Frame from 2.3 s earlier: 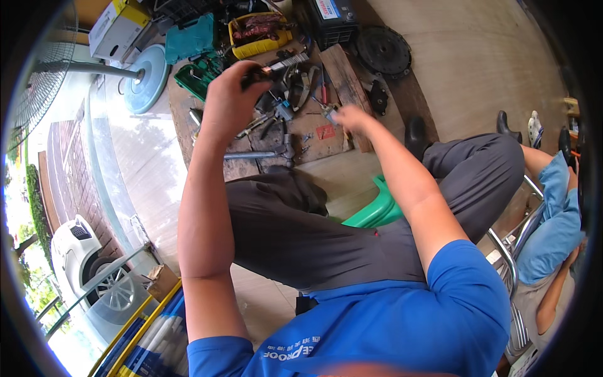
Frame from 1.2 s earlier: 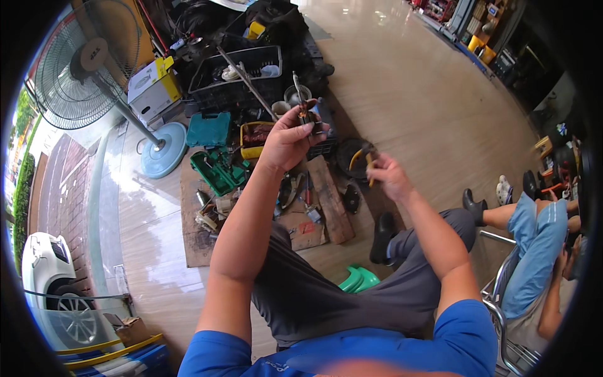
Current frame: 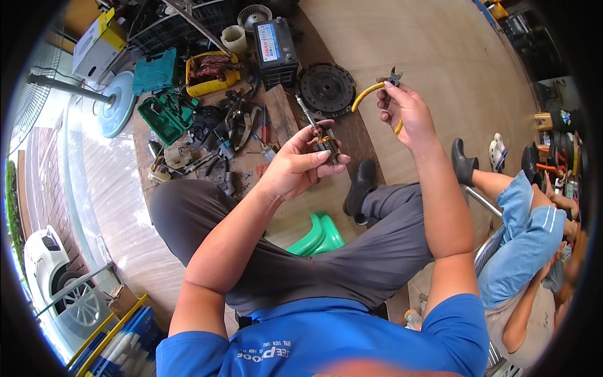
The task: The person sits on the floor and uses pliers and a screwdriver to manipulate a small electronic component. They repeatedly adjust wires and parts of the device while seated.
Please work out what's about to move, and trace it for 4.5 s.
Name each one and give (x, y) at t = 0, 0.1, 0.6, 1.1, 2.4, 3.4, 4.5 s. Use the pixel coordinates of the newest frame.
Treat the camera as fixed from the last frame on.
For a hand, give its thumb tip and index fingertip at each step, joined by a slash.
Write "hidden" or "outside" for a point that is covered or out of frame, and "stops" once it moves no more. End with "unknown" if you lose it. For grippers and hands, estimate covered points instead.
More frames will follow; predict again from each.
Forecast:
yellow-handled cutting pliers: (386, 91) (385, 92) (377, 97) (377, 98) (360, 113) (367, 104) (350, 136)
left hand: (326, 151)/(330, 122) (328, 152)/(333, 122) (339, 158)/(339, 124) (333, 154)/(335, 129) (329, 149)/(338, 131) (322, 150)/(331, 120) (323, 146)/(326, 124)
right hand: (388, 83)/(382, 84) (385, 85)/(379, 85) (376, 92)/(369, 90) (375, 92)/(368, 92) (359, 107)/(346, 101) (359, 110)/(350, 106) (351, 141)/(342, 130)

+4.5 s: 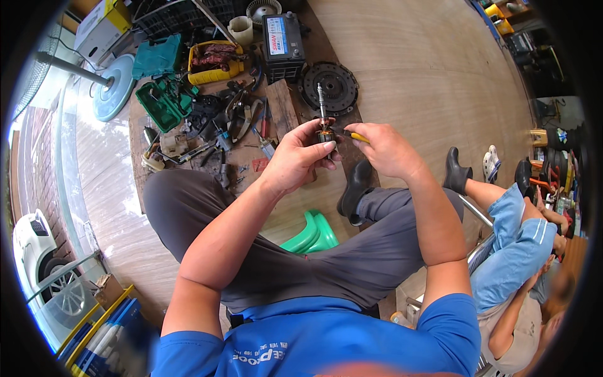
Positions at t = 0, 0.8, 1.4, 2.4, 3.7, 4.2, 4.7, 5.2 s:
small motor armature with metal shaft: (326, 130) (324, 130) (324, 127) (324, 129) (321, 132) (294, 122) (283, 113) (222, 96)
yellow-handled cutting pliers: (356, 137) (353, 134) (354, 132) (352, 133) (344, 129) (320, 126) (332, 127) (336, 131)
left hand: (331, 144)/(333, 122) (332, 144)/(330, 119) (327, 147)/(328, 114) (325, 147)/(331, 117) (318, 154)/(321, 125) (303, 144)/(300, 122) (276, 110)/(291, 105) (227, 97)/(233, 87)
right hand: (357, 141)/(348, 130) (351, 138)/(352, 134) (351, 135)/(352, 130) (347, 136)/(357, 135) (328, 139)/(324, 138) (317, 138)/(318, 133) (329, 143)/(332, 135) (329, 137)/(331, 131)

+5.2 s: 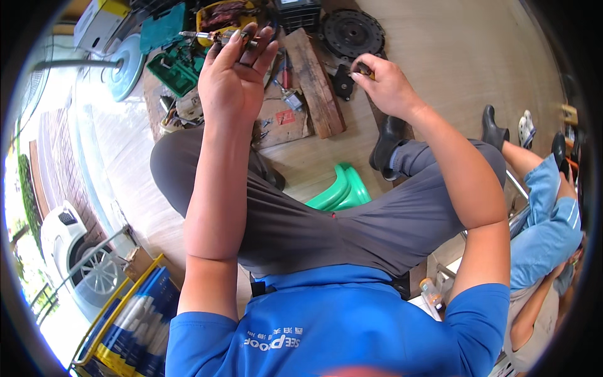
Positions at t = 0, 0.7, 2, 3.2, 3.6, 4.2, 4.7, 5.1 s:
small motor armature with metal shaft: (226, 39) (213, 47) (318, 54) (324, 71) (348, 76) (318, 55) (316, 55) (336, 62)
yellow-handled cutting pliers: (364, 71) (300, 121) hidden hidden hidden hidden hidden hidden
left hand: (231, 39)/(238, 28) (194, 41)/(192, 34) (324, 66)/(328, 44) (332, 66)/(337, 68) (348, 93)/(355, 75) (327, 68)/(325, 49) (313, 58)/(326, 39) (345, 77)/(347, 56)
right hand: (355, 77)/(357, 71) (310, 129)/(319, 123) (339, 87)/(335, 96) (349, 71)/(352, 67) (368, 80)/(365, 79) (390, 87)/(386, 83) (417, 66)/(415, 61) (426, 81)/(421, 49)

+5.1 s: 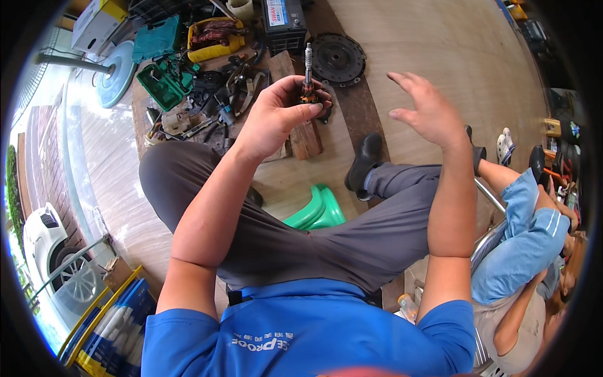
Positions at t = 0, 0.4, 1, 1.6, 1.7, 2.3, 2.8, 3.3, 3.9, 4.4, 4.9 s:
small motor armature with metal shaft: (309, 92) (324, 105) (271, 73) (291, 83) (305, 92) (293, 93) (260, 75) (300, 95) (278, 84) (209, 72) (219, 78)
thin copper wire strand: (333, 109) (333, 109) (321, 89) (318, 97) (318, 99) (315, 106) (326, 83) (319, 88) (312, 94) (297, 62) hidden
left hand: (317, 107)/(320, 86) (329, 126)/(331, 101) (283, 84)/(273, 66) (296, 94)/(293, 72) (307, 103)/(308, 83) (310, 107)/(296, 89) (264, 74)/(265, 65) (311, 100)/(307, 89) (277, 83)/(282, 69) (197, 66)/(200, 58) (220, 68)/(219, 58)
right hand: (396, 108)/(393, 77) (339, 120)/(333, 106) (373, 100)/(372, 94) (374, 94)/(379, 56) (347, 104)/(347, 67) (338, 115)/(339, 114) (366, 90)/(364, 89) (334, 123)/(331, 97) (330, 102)/(324, 94) (371, 78)/(367, 74) (376, 73)/(380, 69)

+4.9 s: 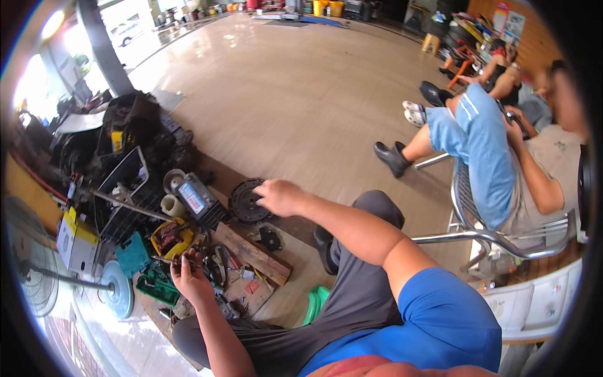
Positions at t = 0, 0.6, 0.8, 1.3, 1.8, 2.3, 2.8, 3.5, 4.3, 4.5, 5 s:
small motor armature with metal shaft: (187, 265) (236, 253) (242, 251) (207, 251) (194, 254) (210, 251) (172, 261) (210, 259) (190, 253) (183, 259) (178, 260)
thin copper wire strand: hidden hidden hidden (239, 244) (236, 242) (233, 240) (231, 239) (235, 226) (240, 211) (232, 220) (236, 207)
left hand: (183, 259)/(179, 254) (243, 261)/(239, 246) (251, 263)/(245, 248) (223, 249)/(212, 243) (206, 252)/(197, 247) (214, 254)/(208, 244) (171, 260)/(166, 255) (219, 271)/(218, 254) (200, 252)/(189, 246) (195, 255)/(182, 252) (175, 255)/(174, 252)
right hand: (258, 202)/(262, 196) (249, 250)/(250, 246) (257, 242)/(259, 238) (261, 237)/(261, 236) (261, 248)/(253, 236) (246, 257)/(245, 259) (260, 224)/(257, 220) (305, 144)/(297, 139) (310, 150)/(306, 145) (306, 152)/(303, 147) (317, 148)/(315, 143)

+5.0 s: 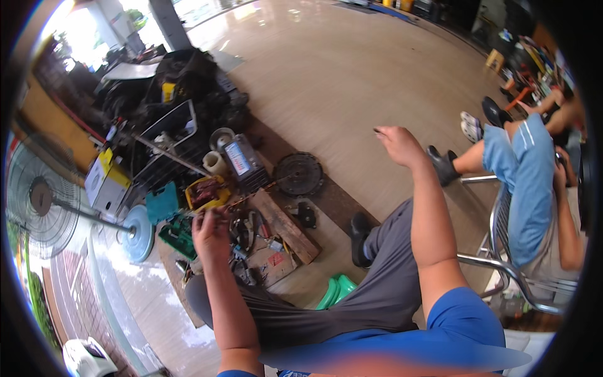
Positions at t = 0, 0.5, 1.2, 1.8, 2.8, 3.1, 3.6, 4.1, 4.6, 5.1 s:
small motor armature with metal shaft: (211, 219) (203, 221) (206, 222) (200, 221) (246, 220) (264, 227) (250, 218) (212, 221) (269, 218) (266, 217)
thin copper wire strand: (283, 177) (281, 182) (277, 181) (275, 180) (276, 216) (285, 206) (284, 206) (270, 195) hidden hidden
left hand: (210, 213)/(208, 209) (215, 215)/(209, 211) (196, 219)/(199, 210) (190, 222)/(195, 210) (236, 215)/(250, 205) (263, 223)/(271, 219) (256, 213)/(258, 214) (200, 218)/(205, 212) (267, 215)/(268, 209) (264, 215)/(269, 208)
right hand: (378, 137)/(376, 131) (341, 157)/(341, 145) (295, 198)/(296, 195) (350, 147)/(347, 141) (286, 213)/(286, 212) (297, 196)/(297, 195) (300, 196)/(301, 194) (308, 185)/(308, 184) (286, 227)/(276, 209) (289, 213)/(287, 210)

